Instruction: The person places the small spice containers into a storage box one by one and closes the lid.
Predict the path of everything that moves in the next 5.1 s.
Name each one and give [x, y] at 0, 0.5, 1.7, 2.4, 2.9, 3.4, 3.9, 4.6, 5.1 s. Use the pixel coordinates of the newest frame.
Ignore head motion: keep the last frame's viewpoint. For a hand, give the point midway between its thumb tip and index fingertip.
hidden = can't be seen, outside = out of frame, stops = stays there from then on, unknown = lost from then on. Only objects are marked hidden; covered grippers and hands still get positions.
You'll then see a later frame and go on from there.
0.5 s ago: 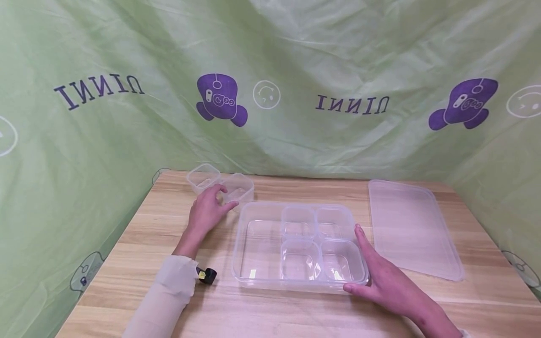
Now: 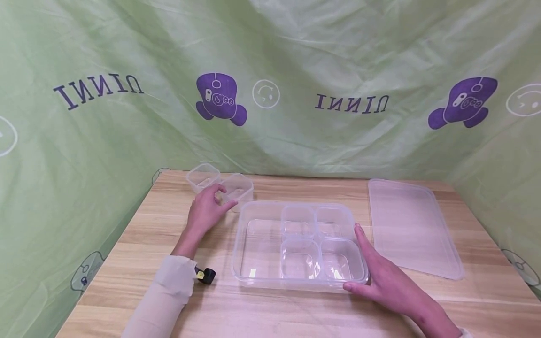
small clear plastic container: [238, 191] [237, 189] [239, 180] [246, 194] [252, 217] [257, 239] [256, 254] [255, 257] [256, 259]
left hand: [230, 197] [229, 195] [228, 191] [232, 207] [234, 228] [239, 249] [239, 263] stops

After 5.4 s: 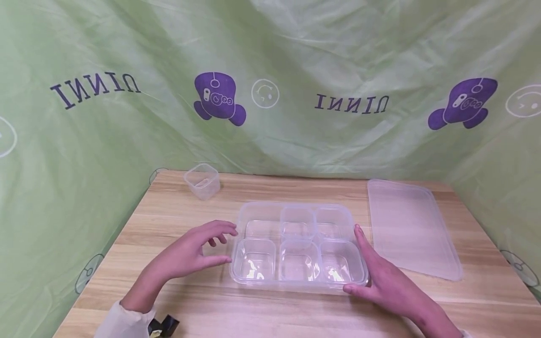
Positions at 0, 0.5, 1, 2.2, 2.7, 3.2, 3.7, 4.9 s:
small clear plastic container: [203, 180] [203, 180] [203, 180] [203, 182] [204, 183] [205, 182] [209, 181] [221, 180]
left hand: [232, 248] [203, 207] [195, 194] [194, 187] [195, 190] [195, 190] [200, 192] [209, 195]

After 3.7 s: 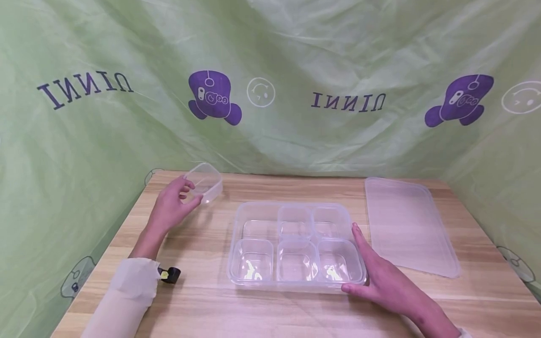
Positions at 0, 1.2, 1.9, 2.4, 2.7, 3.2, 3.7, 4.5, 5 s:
small clear plastic container: [204, 182] [215, 181] [228, 185] [237, 193] [243, 199] [251, 208] [254, 215] [256, 218] [256, 220]
left hand: [195, 193] [205, 196] [214, 204] [222, 210] [227, 214] [233, 222] [237, 227] [241, 229] [241, 229]

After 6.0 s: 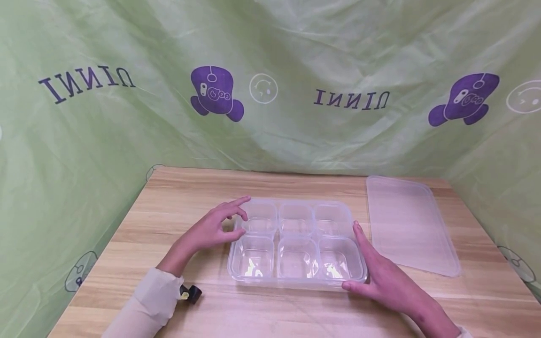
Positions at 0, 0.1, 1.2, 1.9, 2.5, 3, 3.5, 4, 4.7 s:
translucent rectangular lid: [410, 223] [410, 223] [410, 223] [410, 223] [410, 223] [410, 223] [410, 224] [411, 223] [423, 213]
left hand: [244, 229] [244, 230] [248, 220] [238, 218] stops
right hand: [351, 256] [351, 256] [352, 254] [370, 243] [378, 254] [381, 257] [387, 260] [388, 252] [399, 221]

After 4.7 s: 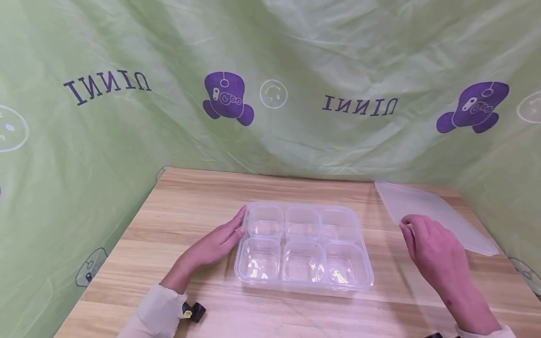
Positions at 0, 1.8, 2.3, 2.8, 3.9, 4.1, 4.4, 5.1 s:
translucent rectangular lid: [431, 217] hidden [405, 180] hidden [322, 239] [322, 240] [321, 241] [313, 242]

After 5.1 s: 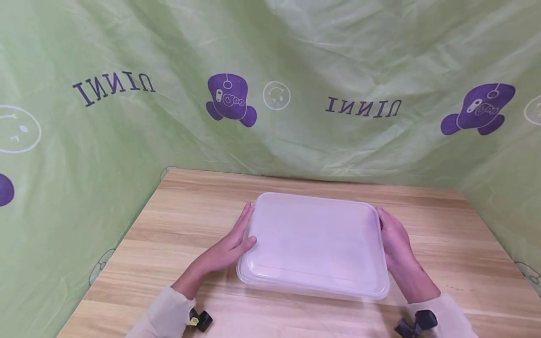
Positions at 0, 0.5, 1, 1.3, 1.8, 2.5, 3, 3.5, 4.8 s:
left hand: [254, 221] [249, 220] [247, 217] [248, 215] [250, 212] [253, 205] [258, 202] stops
right hand: [376, 209] [365, 208] [360, 208] [357, 209] [356, 209] [354, 207] [351, 205] [347, 204] [345, 205]

